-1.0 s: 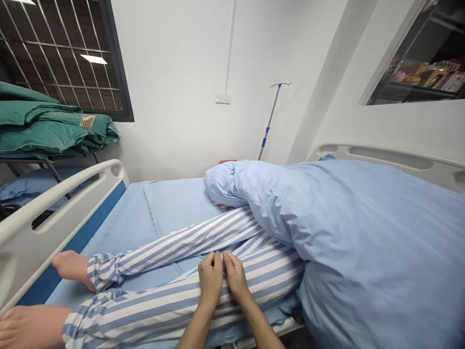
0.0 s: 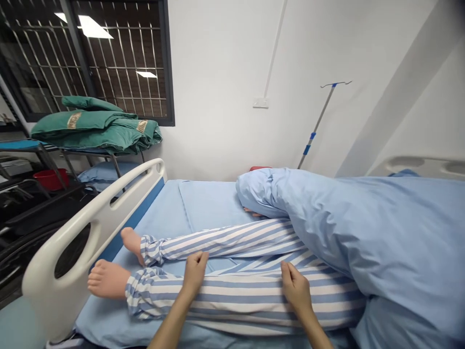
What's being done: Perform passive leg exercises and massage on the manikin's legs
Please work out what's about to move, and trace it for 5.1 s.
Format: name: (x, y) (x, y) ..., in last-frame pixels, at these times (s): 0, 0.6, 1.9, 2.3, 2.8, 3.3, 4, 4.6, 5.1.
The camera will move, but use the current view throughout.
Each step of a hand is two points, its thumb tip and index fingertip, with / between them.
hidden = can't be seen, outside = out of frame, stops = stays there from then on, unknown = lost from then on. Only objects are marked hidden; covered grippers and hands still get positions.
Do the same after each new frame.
left hand: (208, 252)/(202, 265) (171, 266)/(164, 278) (166, 254)/(170, 270) (166, 259)/(174, 268) (167, 260)/(175, 270) (175, 251)/(178, 266) (176, 258)/(181, 272) (182, 259)/(181, 273) (189, 258)/(193, 269)
right hand: (282, 265)/(285, 279) (274, 265)/(279, 278) (167, 261)/(163, 271) (166, 261)/(163, 272) (170, 263)/(169, 275) (177, 258)/(173, 268) (179, 256)/(180, 269) (186, 261)/(184, 274) (192, 258)/(189, 269)

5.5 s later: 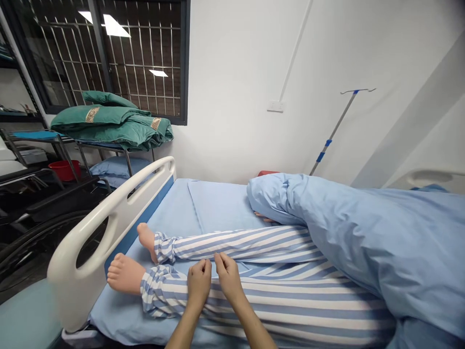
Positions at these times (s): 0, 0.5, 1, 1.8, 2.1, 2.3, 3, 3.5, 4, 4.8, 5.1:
left hand: (208, 260)/(209, 276) (217, 261)/(216, 276) (221, 259)/(224, 271) (224, 262)/(221, 276) (239, 248)/(234, 262) (244, 257)/(244, 270) (243, 260)/(242, 276) (254, 259)/(249, 273) (258, 267)/(261, 282) (266, 264)/(264, 278) (282, 264)/(285, 279)
right hand: (215, 256)/(219, 271) (222, 257)/(223, 272) (226, 257)/(224, 269) (241, 261)/(245, 278) (243, 260)/(244, 275) (245, 260)/(242, 272) (259, 264)/(264, 281) (266, 264)/(268, 279) (265, 263)/(267, 277) (280, 264)/(284, 280) (286, 265)/(285, 277)

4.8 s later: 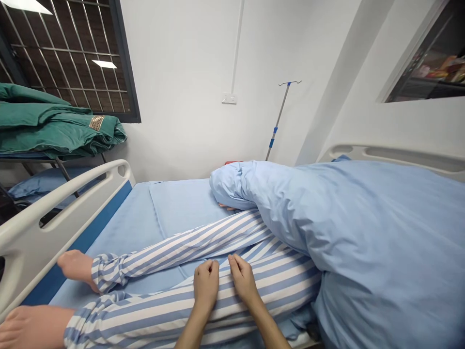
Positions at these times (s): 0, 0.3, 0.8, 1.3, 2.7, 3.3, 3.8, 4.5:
left hand: (218, 259)/(216, 275) (232, 254)/(236, 269) (232, 262)/(239, 273) (217, 269)/(213, 285) (118, 291)/(126, 290) (117, 268)/(115, 286) (126, 281)/(128, 292) (131, 279)/(129, 294)
right hand: (230, 255)/(235, 270) (236, 255)/(236, 266) (242, 253)/(250, 266) (255, 254)/(262, 267) (113, 290)/(115, 304) (122, 283)/(121, 295) (121, 279)/(123, 293) (136, 281)/(137, 296)

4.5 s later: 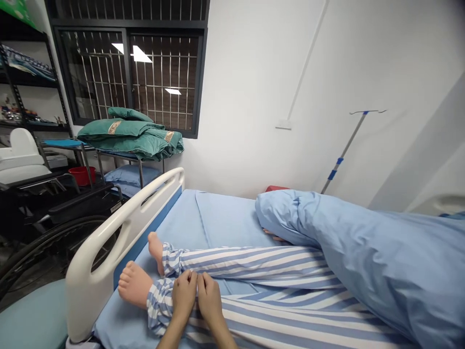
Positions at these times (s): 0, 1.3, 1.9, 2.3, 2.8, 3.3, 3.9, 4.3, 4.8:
left hand: (194, 271)/(192, 283) (202, 276)/(202, 289) (213, 274)/(212, 285) (214, 276)/(214, 289) (216, 275)/(215, 289) (225, 277)/(225, 291) (226, 279)/(225, 294) (232, 269)/(231, 282) (236, 277)/(240, 291)
right hand: (199, 274)/(198, 288) (208, 276)/(206, 289) (211, 274)/(210, 274) (219, 272)/(220, 287) (222, 276)/(218, 289) (231, 275)/(224, 288) (235, 277)/(235, 292) (239, 273)/(231, 285) (136, 271)/(140, 291)

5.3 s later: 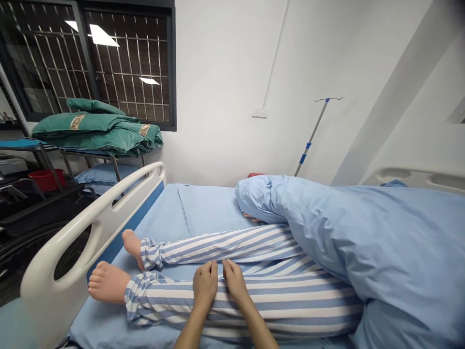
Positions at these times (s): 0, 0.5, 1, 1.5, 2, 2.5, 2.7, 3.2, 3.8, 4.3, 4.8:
left hand: (212, 259)/(215, 274) (222, 251)/(225, 266) (222, 262)/(225, 266) (227, 259)/(229, 273) (238, 267)/(240, 275) (240, 265)/(242, 278) (249, 263)/(251, 277) (254, 271)/(258, 285) (266, 268)/(267, 284) (266, 276)/(271, 291) (274, 267)/(272, 281)
right hand: (221, 257)/(223, 272) (136, 249)/(128, 260) (212, 252)/(212, 246) (241, 261)/(242, 275) (245, 259)/(241, 273) (254, 268)/(254, 281) (258, 267)/(258, 280) (261, 268)/(264, 282) (271, 268)/(271, 281) (276, 267)/(280, 282) (283, 271)/(283, 284)

